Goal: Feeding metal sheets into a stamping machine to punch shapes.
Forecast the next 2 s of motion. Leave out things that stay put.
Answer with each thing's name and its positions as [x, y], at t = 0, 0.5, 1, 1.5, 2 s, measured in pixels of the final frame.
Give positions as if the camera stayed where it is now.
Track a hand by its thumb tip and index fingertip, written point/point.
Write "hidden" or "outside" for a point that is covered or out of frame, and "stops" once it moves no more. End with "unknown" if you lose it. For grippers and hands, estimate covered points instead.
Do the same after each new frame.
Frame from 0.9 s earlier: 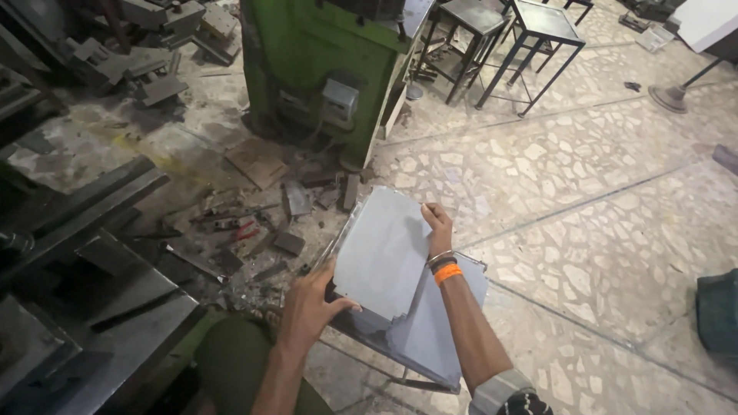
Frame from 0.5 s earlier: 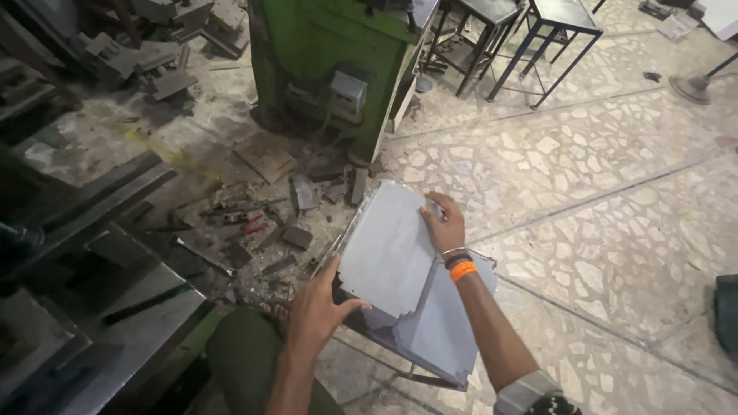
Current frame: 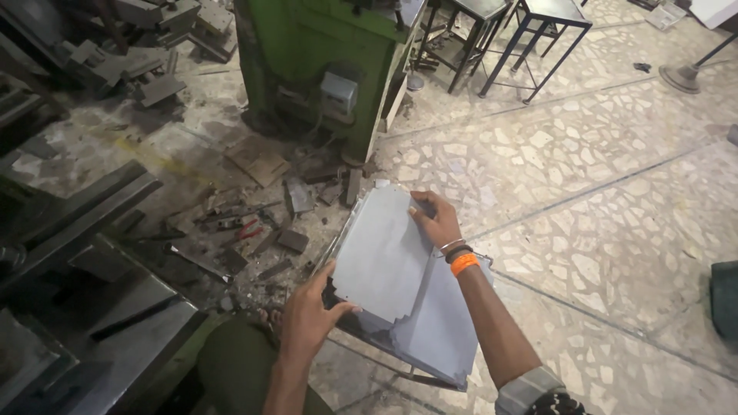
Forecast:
left hand: [355, 314]/[331, 264] [358, 315]/[331, 261] [357, 315]/[332, 265] [361, 316]/[334, 267] [358, 257]/[333, 231]
right hand: [414, 213]/[412, 197] [425, 216]/[422, 202] [428, 212]/[423, 198] [426, 202]/[421, 201] [426, 202]/[416, 200]

